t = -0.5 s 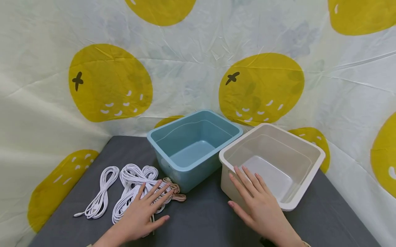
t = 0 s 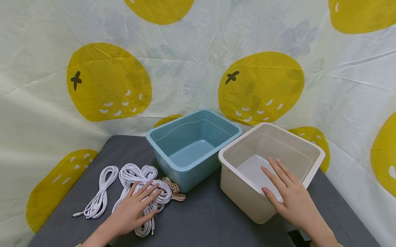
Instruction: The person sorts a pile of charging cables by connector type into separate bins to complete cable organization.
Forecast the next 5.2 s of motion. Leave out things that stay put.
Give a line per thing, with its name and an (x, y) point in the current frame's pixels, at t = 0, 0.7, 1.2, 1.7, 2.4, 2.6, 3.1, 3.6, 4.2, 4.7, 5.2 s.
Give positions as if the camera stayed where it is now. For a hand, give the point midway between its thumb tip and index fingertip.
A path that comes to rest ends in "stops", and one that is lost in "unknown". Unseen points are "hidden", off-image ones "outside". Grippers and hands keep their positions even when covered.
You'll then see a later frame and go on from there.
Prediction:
coiled white charging cable: (145, 182) (145, 182) (145, 182) (145, 182) (144, 183) (144, 183) (140, 184) (129, 177) (119, 164) (120, 146) (145, 129)
left hand: (163, 202) (156, 202) (156, 197) (158, 190) (158, 191) (158, 193) (157, 191) (147, 182) (137, 166) (139, 147) (161, 130)
right hand: (266, 179) (298, 175) stops

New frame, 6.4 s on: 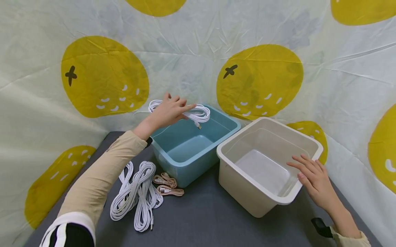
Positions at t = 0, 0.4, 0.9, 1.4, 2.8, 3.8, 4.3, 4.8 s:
coiled white charging cable: (179, 110) (184, 108) (190, 110) (189, 147) stops
left hand: (195, 113) (199, 109) (203, 111) (205, 111) (178, 129) (156, 159) (148, 176) (143, 182)

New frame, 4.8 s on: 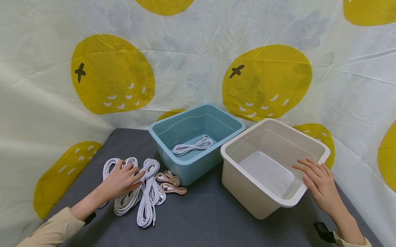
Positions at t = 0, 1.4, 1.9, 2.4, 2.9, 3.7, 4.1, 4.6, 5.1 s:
coiled white charging cable: (137, 186) (135, 184) (132, 182) (130, 176) (128, 167) (124, 154) (121, 146) (127, 137) (149, 127)
left hand: (147, 180) (148, 182) (146, 178) (143, 171) (140, 167) (134, 156) (132, 150) (137, 139) (158, 127)

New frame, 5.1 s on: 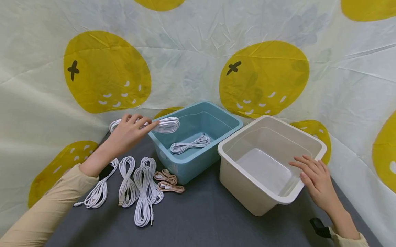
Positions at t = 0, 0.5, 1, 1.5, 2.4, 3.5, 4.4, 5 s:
coiled white charging cable: (145, 126) (162, 116) (173, 111) (184, 110) (191, 109) (190, 149) stops
left hand: (154, 126) (172, 116) (185, 112) (196, 111) (203, 109) (206, 110) (196, 113) (174, 117)

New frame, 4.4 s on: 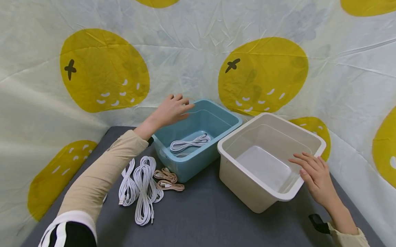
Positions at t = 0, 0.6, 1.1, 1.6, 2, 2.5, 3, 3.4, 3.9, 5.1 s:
left hand: (196, 112) (173, 116) (162, 127) (155, 148) (153, 165) (149, 181) (147, 186) (149, 190) (148, 194) (147, 188)

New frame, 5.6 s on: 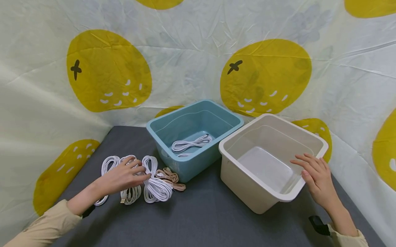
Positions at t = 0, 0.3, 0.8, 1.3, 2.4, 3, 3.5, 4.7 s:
coiled white charging cable: (144, 176) (142, 170) (141, 162) (140, 152) (168, 118) (184, 112) (191, 111) (192, 146)
left hand: (150, 181) (150, 176) (148, 168) (147, 157) (171, 122) (188, 114) (197, 113) (199, 113)

